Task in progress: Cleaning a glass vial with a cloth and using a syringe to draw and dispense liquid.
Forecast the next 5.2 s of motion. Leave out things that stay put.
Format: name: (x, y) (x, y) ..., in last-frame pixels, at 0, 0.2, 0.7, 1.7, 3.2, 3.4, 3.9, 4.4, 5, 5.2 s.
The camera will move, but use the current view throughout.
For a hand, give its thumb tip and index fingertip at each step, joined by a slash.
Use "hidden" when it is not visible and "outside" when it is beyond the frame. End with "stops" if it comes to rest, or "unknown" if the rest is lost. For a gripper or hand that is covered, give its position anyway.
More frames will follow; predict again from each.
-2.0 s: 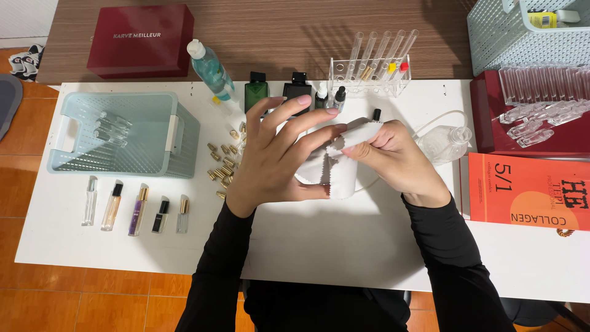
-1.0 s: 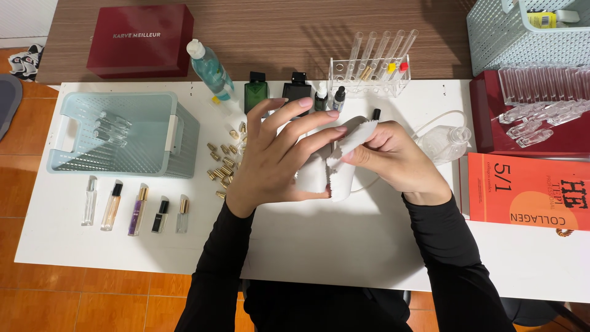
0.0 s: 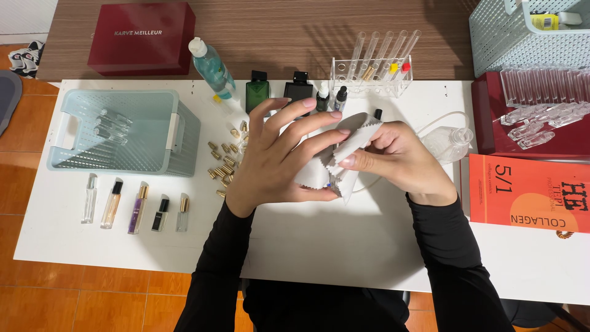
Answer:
white cleaning cloth: (341, 157) (339, 160) (345, 149) (347, 141) (341, 139) (341, 141) (338, 144) (332, 145) (344, 150) (340, 140)
clear glass vial: (332, 166) (332, 168) (333, 162) (336, 151) hidden (329, 138) (326, 137) (322, 136) (327, 137) (329, 138)
left hand: (344, 189)/(339, 135) (342, 188)/(336, 136) (342, 178)/(343, 127) (338, 177)/(342, 115) (321, 159)/(341, 112) (326, 164)/(337, 112) (330, 167)/(335, 115) (327, 149)/(326, 111) (335, 168)/(340, 120) (334, 153)/(333, 113)
right hand: (349, 160)/(341, 152) (347, 156)/(340, 152) (344, 151)/(338, 143) (356, 136)/(347, 132) (339, 150)/(333, 146) (333, 162)/(331, 150) (334, 161)/(330, 151) (329, 165)/(328, 148) (341, 157)/(336, 143) (332, 166)/(328, 131)

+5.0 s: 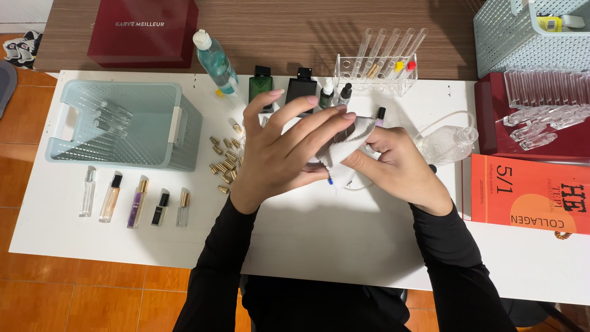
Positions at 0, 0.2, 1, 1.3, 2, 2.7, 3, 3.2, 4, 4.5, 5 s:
white cleaning cloth: (347, 149) (344, 140) (348, 139) (345, 145) (358, 146) (353, 167) (351, 171) (353, 177) (336, 170) (336, 177) (342, 182)
clear glass vial: (331, 137) (333, 138) (336, 131) (337, 138) (346, 140) (346, 145) (348, 149) (355, 155) (332, 161) (329, 170) (334, 174)
left hand: (339, 168)/(345, 120) (338, 153)/(338, 113) (337, 145)/(334, 106) (335, 143)/(338, 113) (347, 164)/(348, 112) (345, 175)/(344, 117) (339, 174)/(345, 121) (338, 175)/(359, 130) (336, 176)/(332, 142) (338, 186)/(330, 151) (340, 197)/(333, 154)
right hand: (344, 157)/(339, 143) (336, 167)/(331, 131) (345, 155)/(338, 141) (339, 164)/(335, 141) (360, 160)/(354, 139) (357, 173)/(357, 151) (347, 172)/(345, 145) (352, 178)/(347, 161) (335, 179)/(331, 161) (336, 186)/(329, 169) (344, 183)/(333, 171)

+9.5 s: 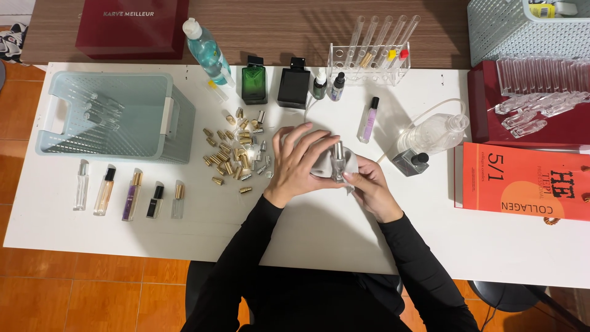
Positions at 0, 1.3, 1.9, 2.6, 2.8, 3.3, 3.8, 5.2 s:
white cleaning cloth: (339, 166) (341, 167) (340, 181) (345, 155) (343, 164) (340, 168) (343, 163) (344, 183)
clear glass vial: (338, 161) (339, 159) (347, 183) (336, 165) (340, 169) (339, 157) (339, 159) (323, 182)
left hand: (347, 181)/(336, 137) (348, 183)/(342, 142) (352, 202)/(351, 155) (345, 185)/(334, 141) (347, 190)/(342, 146) (349, 188)/(340, 138) (343, 180)/(343, 141) (307, 185)/(315, 175)
right hand: (345, 173)/(334, 161) (341, 175)/(335, 158) (347, 168)/(335, 162) (358, 163)/(342, 151) (347, 166)/(336, 156) (349, 166)/(339, 167) (347, 162)/(338, 154) (364, 173)/(350, 173)

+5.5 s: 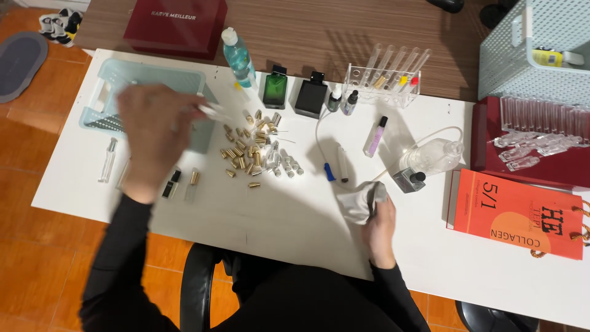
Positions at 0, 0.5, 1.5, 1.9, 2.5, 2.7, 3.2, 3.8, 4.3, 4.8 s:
white cleaning cloth: (360, 201) (383, 213) (391, 213) (468, 213) (498, 206) stops
clear glass vial: (214, 113) (120, 80) hidden hidden hidden hidden hidden hidden hidden hidden
clear plastic syringe: (342, 163) (342, 163) (342, 163) (342, 163) (342, 163) (342, 163) (349, 156) (363, 158) (363, 173) (360, 175)
clear tubing with blue clamp: (329, 172) (329, 172) (329, 172) (329, 172) (329, 172) (329, 172) (322, 178) (327, 186) (327, 187) (328, 191)
left hand: (202, 107)/(201, 104) (106, 79)/(106, 76) (147, 82)/(145, 84) (151, 76)/(150, 72) (330, 141)/(323, 131) (319, 142)/(323, 127) (328, 137)/(327, 132) (333, 146)/(332, 142) (334, 147)/(338, 141) (337, 151)/(341, 145)
right hand: (381, 193)/(367, 188) (404, 207)/(394, 203) (410, 210)/(399, 202) (485, 213)/(476, 210) (369, 193)/(366, 180) (344, 178)/(352, 165) (349, 170)/(353, 155) (359, 172)/(362, 159) (360, 175)/(360, 168) (357, 179)/(363, 162)

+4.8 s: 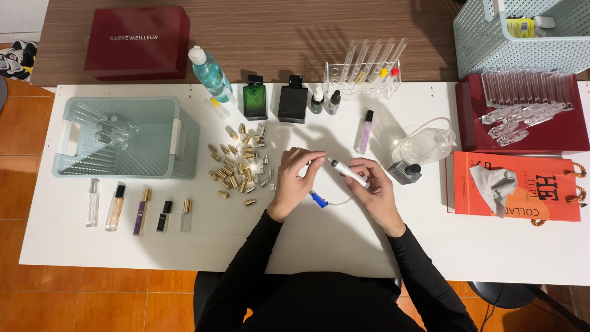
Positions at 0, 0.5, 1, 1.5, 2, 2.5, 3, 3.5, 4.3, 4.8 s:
clear plastic syringe: (349, 173) (351, 177) (350, 172) (351, 173) (350, 177) (347, 180) (349, 180) (350, 181) (386, 179) (402, 180)
clear tubing with blue clamp: (319, 199) (318, 198) (318, 198) (319, 196) (318, 201) (320, 205) (322, 203) (321, 202) (323, 176) (330, 172)
left hand: (322, 159)/(324, 152) (320, 160)/(323, 154) (321, 157)/(324, 151) (318, 157)/(322, 152) (318, 162)/(323, 159) (308, 168)/(320, 166) (325, 168)/(327, 166) (327, 167)/(325, 166) (319, 163)/(333, 179) (329, 170)/(334, 179)
right hand: (347, 181)/(350, 162) (345, 180)/(346, 169) (344, 174)/(345, 162) (344, 175)/(345, 164) (344, 180)/(345, 168) (342, 182)/(343, 173) (343, 183)/(346, 172) (344, 184)/(346, 171) (382, 180)/(389, 172) (399, 180)/(405, 172)

